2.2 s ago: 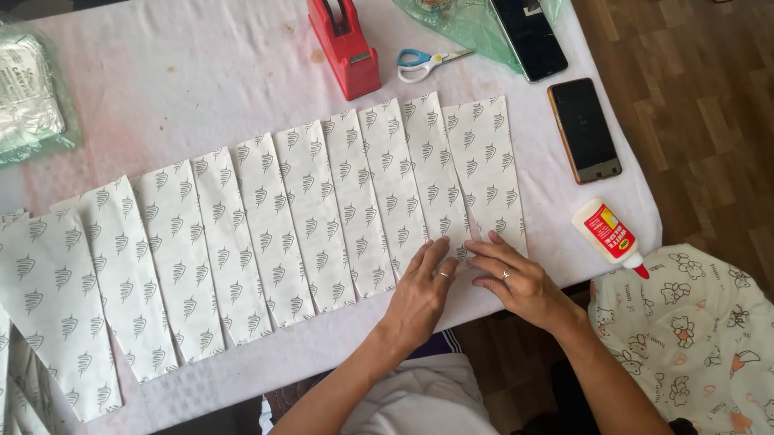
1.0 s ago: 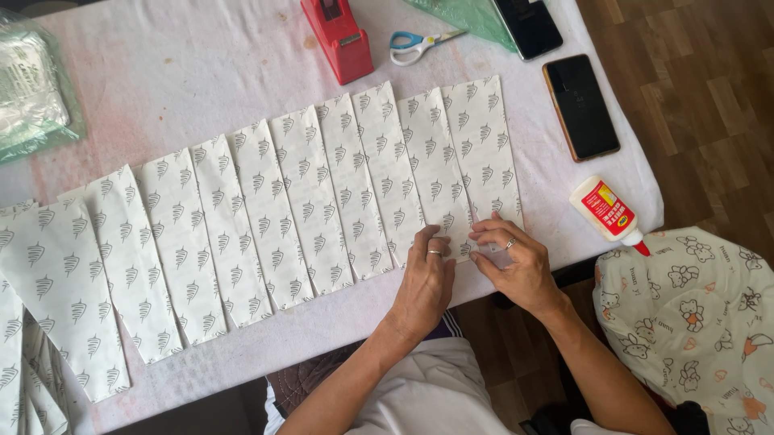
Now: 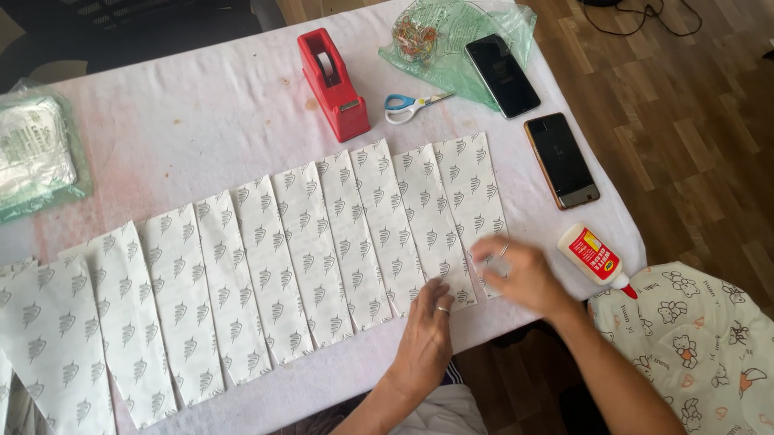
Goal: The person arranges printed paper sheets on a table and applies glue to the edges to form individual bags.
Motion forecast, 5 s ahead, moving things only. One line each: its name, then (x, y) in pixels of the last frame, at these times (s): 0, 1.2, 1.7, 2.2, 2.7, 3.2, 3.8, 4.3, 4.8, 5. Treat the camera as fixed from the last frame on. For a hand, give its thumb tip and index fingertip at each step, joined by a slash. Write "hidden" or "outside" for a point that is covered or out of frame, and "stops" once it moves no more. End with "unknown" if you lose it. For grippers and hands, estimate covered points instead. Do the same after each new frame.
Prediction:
white printed paper bag: (388, 226) (385, 221) (391, 224) (391, 225) (391, 224) (391, 227) (399, 231) (404, 227) stops
left hand: (430, 319)/(449, 300) (393, 319)/(396, 307) (399, 323)/(398, 320) (400, 313)/(397, 311) (398, 310)/(395, 310) (395, 325)/(406, 304) (382, 323)/(397, 301) (376, 336)/(370, 319) (366, 340)/(363, 335) (366, 335)/(364, 332)
right hand: (481, 263)/(480, 258) (428, 310)/(419, 292) (426, 309)/(425, 309) (419, 301)/(425, 303) (427, 296)/(424, 294) (427, 299)/(422, 293) (434, 308)/(423, 291) (392, 328)/(383, 317) (392, 327)/(388, 326) (390, 324)/(390, 326)

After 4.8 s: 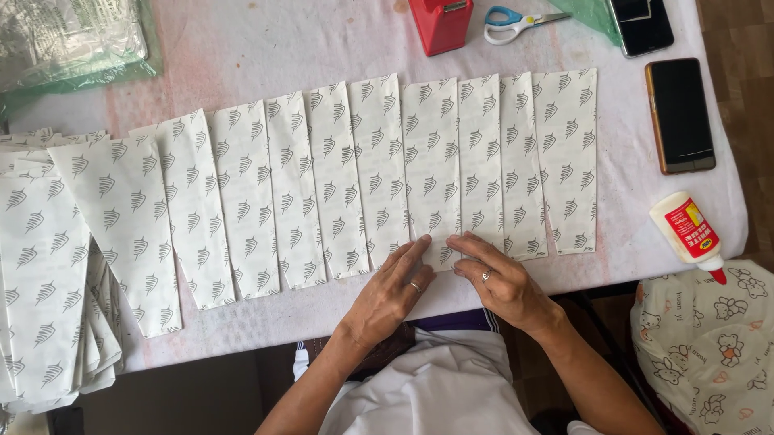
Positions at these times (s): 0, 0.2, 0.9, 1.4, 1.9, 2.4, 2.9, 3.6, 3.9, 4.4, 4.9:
left hand: (426, 274)/(424, 269) (427, 270)/(424, 267) (421, 265)/(421, 256) (419, 265)/(424, 254) (377, 276)/(377, 268) (375, 271)/(371, 273) (371, 272)/(371, 268) (351, 288)/(363, 276) (321, 287)/(328, 278) (322, 283)/(320, 276) (317, 277)/(318, 269)
right hand: (455, 266)/(453, 264) (454, 263)/(453, 265) (450, 255)/(450, 251) (447, 259)/(448, 251) (403, 270)/(400, 265) (402, 265)/(408, 268) (391, 265)/(399, 257) (391, 264)/(385, 259) (352, 277)/(349, 272) (347, 273)/(354, 275) (340, 271)/(345, 261)

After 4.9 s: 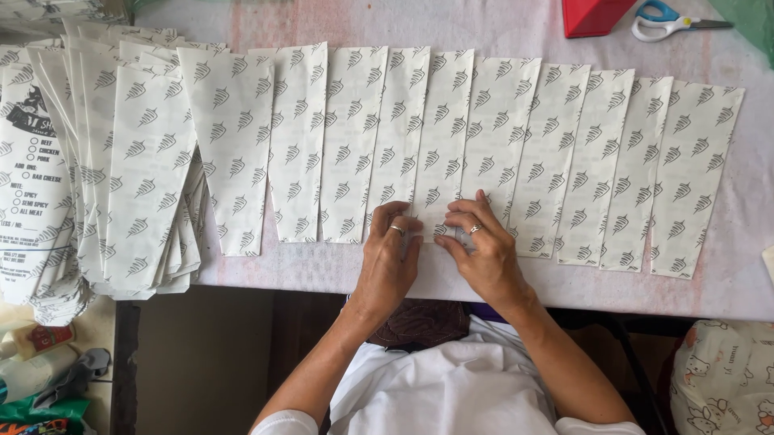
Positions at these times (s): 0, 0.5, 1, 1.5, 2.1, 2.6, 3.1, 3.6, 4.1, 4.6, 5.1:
white printed paper bag: (353, 144) (353, 144) (353, 144) (353, 144) (353, 144) (353, 144) (348, 145) (343, 146) (341, 147) (335, 150) (331, 150)
left hand: (414, 235)/(417, 227) (425, 233)/(420, 225) (367, 246)/(371, 236) (366, 246)/(369, 247) (368, 238)/(360, 231) (369, 236)/(365, 229) (315, 246)/(318, 239) (317, 241)/(317, 243) (312, 238)/(308, 230) (310, 238)/(313, 228) (266, 249)/(265, 243)
right hand: (436, 235)/(447, 226) (447, 236)/(449, 228) (393, 244)/(392, 236) (396, 243)/(399, 241) (391, 235)/(400, 233) (399, 239)/(397, 233) (343, 245)/(345, 238) (344, 240)/(349, 242) (343, 236)/(346, 231) (342, 238)/(340, 230) (291, 250)/(293, 244)

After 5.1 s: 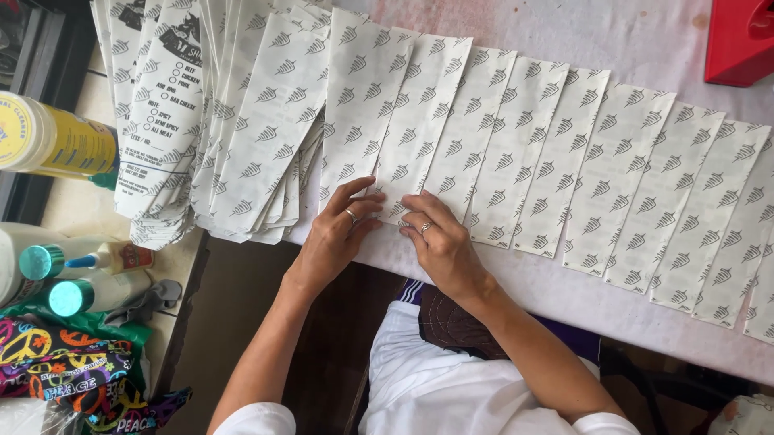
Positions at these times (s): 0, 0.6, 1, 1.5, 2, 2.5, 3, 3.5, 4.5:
white printed paper bag: (416, 128) (415, 125) (416, 128) (417, 126) (396, 123) stops
white printed paper bag: (362, 115) (362, 115) (362, 115) (362, 115) (360, 119) (361, 120) (363, 119) (353, 119) (338, 118)
left hand: (377, 219)/(379, 213) (380, 210)/(373, 211) (371, 210)/(368, 205) (358, 214)/(369, 211) (315, 223)/(314, 219) (320, 217)/(310, 217) (313, 213)/(309, 203) (326, 211)/(318, 194) (465, 325)/(467, 315)
right hand: (399, 226)/(404, 220) (399, 216)/(407, 219) (399, 217)/(406, 214) (400, 217)/(402, 211) (342, 229)/(346, 222) (343, 218)/(353, 224) (348, 222)/(352, 214) (348, 220)/(354, 211) (500, 327)/(484, 319)

